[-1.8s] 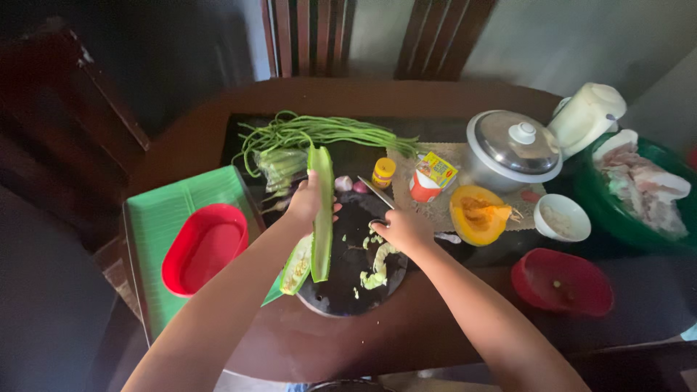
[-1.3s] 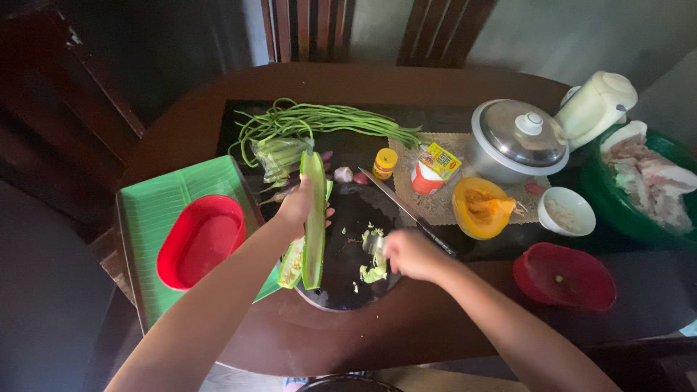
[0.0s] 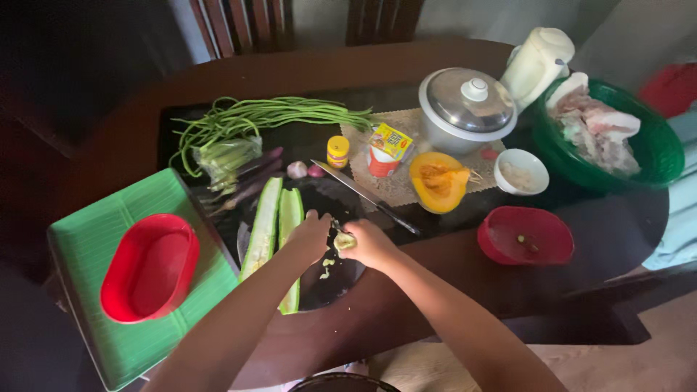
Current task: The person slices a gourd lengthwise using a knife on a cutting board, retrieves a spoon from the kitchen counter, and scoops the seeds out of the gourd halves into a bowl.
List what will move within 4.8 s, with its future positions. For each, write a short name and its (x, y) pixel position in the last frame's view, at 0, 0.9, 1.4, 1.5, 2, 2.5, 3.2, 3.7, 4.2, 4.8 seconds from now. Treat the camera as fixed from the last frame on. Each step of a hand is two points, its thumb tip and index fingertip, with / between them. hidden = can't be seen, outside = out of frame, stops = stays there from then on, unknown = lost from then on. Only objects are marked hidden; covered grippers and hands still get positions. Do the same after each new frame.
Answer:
metal spoon: (337, 226) (472, 188) (525, 181) (496, 178) (343, 211) (342, 212) (337, 200) (345, 207) stops
curved clump of pale gourd pulp: (345, 241) (472, 206) (529, 239) stops
small gourd seed scraps: (347, 247) (347, 247) (347, 247) (347, 247) (347, 247) (347, 247) (347, 247) (347, 247) (456, 216) (517, 199)
left hand: (326, 247)/(326, 219) (427, 204)/(429, 202) (458, 214)/(470, 211) (417, 204)/(416, 203) (322, 299)/(322, 278) (332, 257)/(330, 244) (323, 252)/(331, 247) (297, 249)/(310, 240) (297, 249)/(308, 241) (463, 190)/(462, 185)
right hand: (341, 255)/(347, 236) (468, 226)/(469, 210) (505, 203)/(517, 209) (478, 199)/(488, 208) (345, 223)/(345, 220) (349, 220)/(352, 223) (348, 208)/(347, 207) (351, 255)/(336, 239) (347, 268)/(332, 263) (511, 202)/(497, 199)

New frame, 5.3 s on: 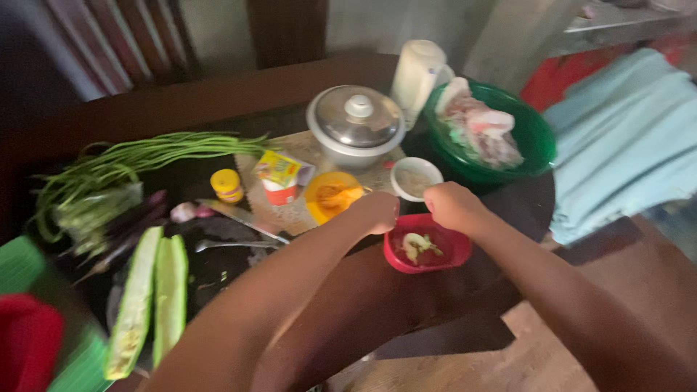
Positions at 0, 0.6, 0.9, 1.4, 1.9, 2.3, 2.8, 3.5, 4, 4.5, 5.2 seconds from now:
green bitter gourd half: (134, 302) (134, 302) (174, 286) (49, 217) (88, 203) (151, 196) (155, 197) (184, 226) (177, 228) (166, 234) (162, 230)
metal spoon: (227, 244) (233, 240) (239, 220) (163, 193) (154, 189) (177, 189) (201, 189) (224, 236) (258, 244) (292, 252) (293, 253)
left hand: (388, 219)/(391, 217) (189, 288)/(170, 290) (227, 270)/(202, 268) (115, 176)/(161, 179) (147, 161)/(172, 163) (180, 163)/(197, 166) (186, 172)/(211, 172) (211, 218)/(231, 216) (202, 222)/(219, 219) (193, 223)/(215, 225) (206, 221)/(216, 221)
right hand: (439, 216)/(434, 215) (248, 242)/(244, 231) (258, 225)/(261, 223) (200, 193)/(189, 182) (184, 194)/(188, 188) (221, 209)/(211, 198) (224, 203)/(225, 201) (240, 246)/(244, 247) (235, 241)/(237, 240) (255, 276)/(256, 274) (256, 285)/(243, 275)

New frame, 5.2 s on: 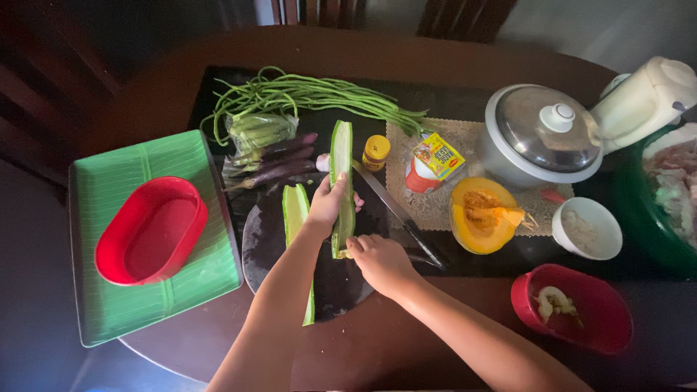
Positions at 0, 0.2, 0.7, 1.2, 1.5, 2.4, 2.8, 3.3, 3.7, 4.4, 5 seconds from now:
green bitter gourd half: (342, 191) (342, 191) (347, 190) (347, 191) (349, 182) (342, 148) (353, 159) (351, 195) (343, 194) (343, 185) (351, 176)
metal spoon: (419, 257) (419, 257) (417, 257) (384, 244) (359, 234) (410, 259) (435, 272) (358, 238) (359, 241) (356, 224) (364, 161)
left hand: (344, 174)/(349, 176) (344, 175)/(349, 177) (350, 177)/(353, 175) (352, 174)/(354, 176) (354, 159)/(359, 167) (335, 114)/(353, 133) (345, 139)/(360, 150) (360, 186)/(362, 182) (353, 184)/(355, 178) (352, 177)/(355, 168) (346, 124)/(369, 143)
right hand: (361, 258)/(354, 243) (363, 255)/(356, 242) (361, 246)/(360, 239) (363, 242)/(366, 243) (371, 236)/(369, 233) (356, 230)/(356, 228) (365, 237)/(366, 237) (358, 239)/(365, 239) (365, 233)/(373, 242) (363, 224)/(373, 234) (376, 168)/(374, 155)

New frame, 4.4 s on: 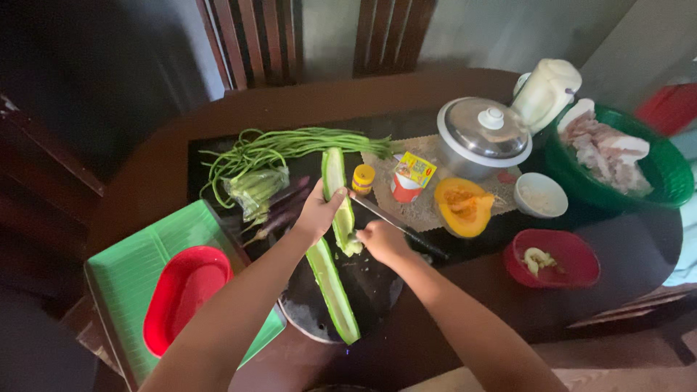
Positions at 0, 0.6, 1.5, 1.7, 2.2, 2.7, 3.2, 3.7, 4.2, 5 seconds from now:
green bitter gourd half: (339, 200) (344, 190) (339, 194) (339, 200) (339, 196) (346, 204) (347, 183) (345, 179) (350, 191) (350, 183)
metal spoon: (354, 235) (355, 170) (343, 168) (344, 170) (344, 176) (345, 181) (355, 158) (420, 163) (427, 185) (428, 209)
left hand: (344, 191)/(344, 184) (329, 151)/(350, 161) (337, 148)/(326, 154) (333, 152)/(330, 155) (331, 151)/(340, 157) (334, 152)/(338, 160) (347, 144)/(355, 147) (338, 132)/(353, 155) (348, 140)/(353, 162) (342, 135)/(351, 158)
right hand: (360, 233)/(371, 239) (366, 172)/(361, 163) (354, 176)/(352, 171) (352, 185)/(351, 175) (349, 176)/(350, 171) (361, 191)/(357, 184) (360, 160)/(360, 154) (360, 163)/(360, 158) (358, 178)/(366, 174) (362, 180)/(364, 184)

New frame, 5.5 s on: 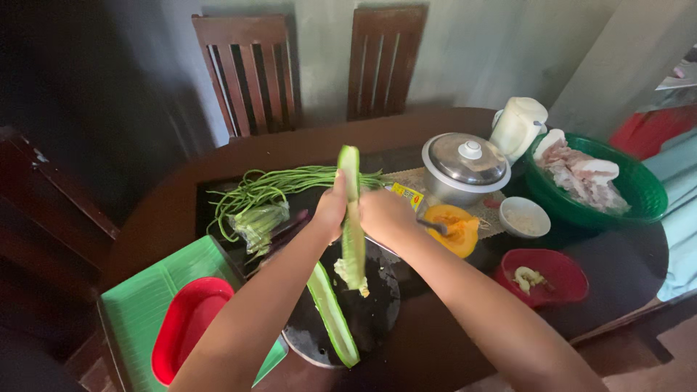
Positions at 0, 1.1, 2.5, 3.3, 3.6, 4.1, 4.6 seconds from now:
green bitter gourd half: (352, 218) (339, 206) (316, 216) (294, 211) (303, 201) (306, 207) (329, 221)
metal spoon: (430, 225) (341, 195) (364, 239) (296, 213) (307, 202) (321, 194) (317, 154)
left hand: (338, 173)/(354, 193) (313, 164)/(343, 183) (299, 177)/(301, 190) (261, 161)/(292, 176) (273, 155)/(302, 167) (275, 159)/(303, 165) (305, 163)/(328, 161)
right hand: (358, 212)/(363, 216) (353, 202)/(352, 203) (373, 247)/(371, 250) (315, 224)/(303, 215) (326, 221)/(314, 210) (342, 207)/(335, 196) (328, 169)/(331, 169)

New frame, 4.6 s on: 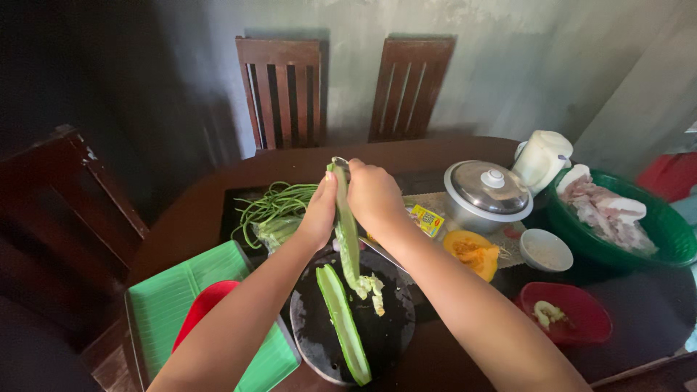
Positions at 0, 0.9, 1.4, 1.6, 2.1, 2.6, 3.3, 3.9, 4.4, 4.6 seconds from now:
green bitter gourd half: (346, 228) (348, 242) (349, 249) (354, 246) (345, 226) (359, 224) (358, 233) (352, 226) (340, 225) (341, 226)
metal spoon: (341, 162) (348, 195) (360, 208) (366, 185) (364, 182) (361, 179) (357, 213) (366, 218) (358, 189) (363, 178)
left hand: (328, 170)/(349, 170) (325, 172)/(351, 188) (343, 179)/(361, 201) (354, 170)/(370, 188) (354, 153)/(366, 174) (346, 151)/(363, 165) (329, 159)/(354, 175) (323, 161)/(345, 173) (336, 169)/(356, 192) (343, 170)/(359, 195)
right hand: (350, 177)/(353, 177) (360, 210)/(360, 208) (368, 222)/(369, 216) (377, 198)/(381, 192) (365, 224)/(367, 211) (376, 192)/(374, 186) (362, 219)/(366, 233) (359, 230)/(365, 232) (365, 194)/(367, 187) (369, 180)/(375, 182)

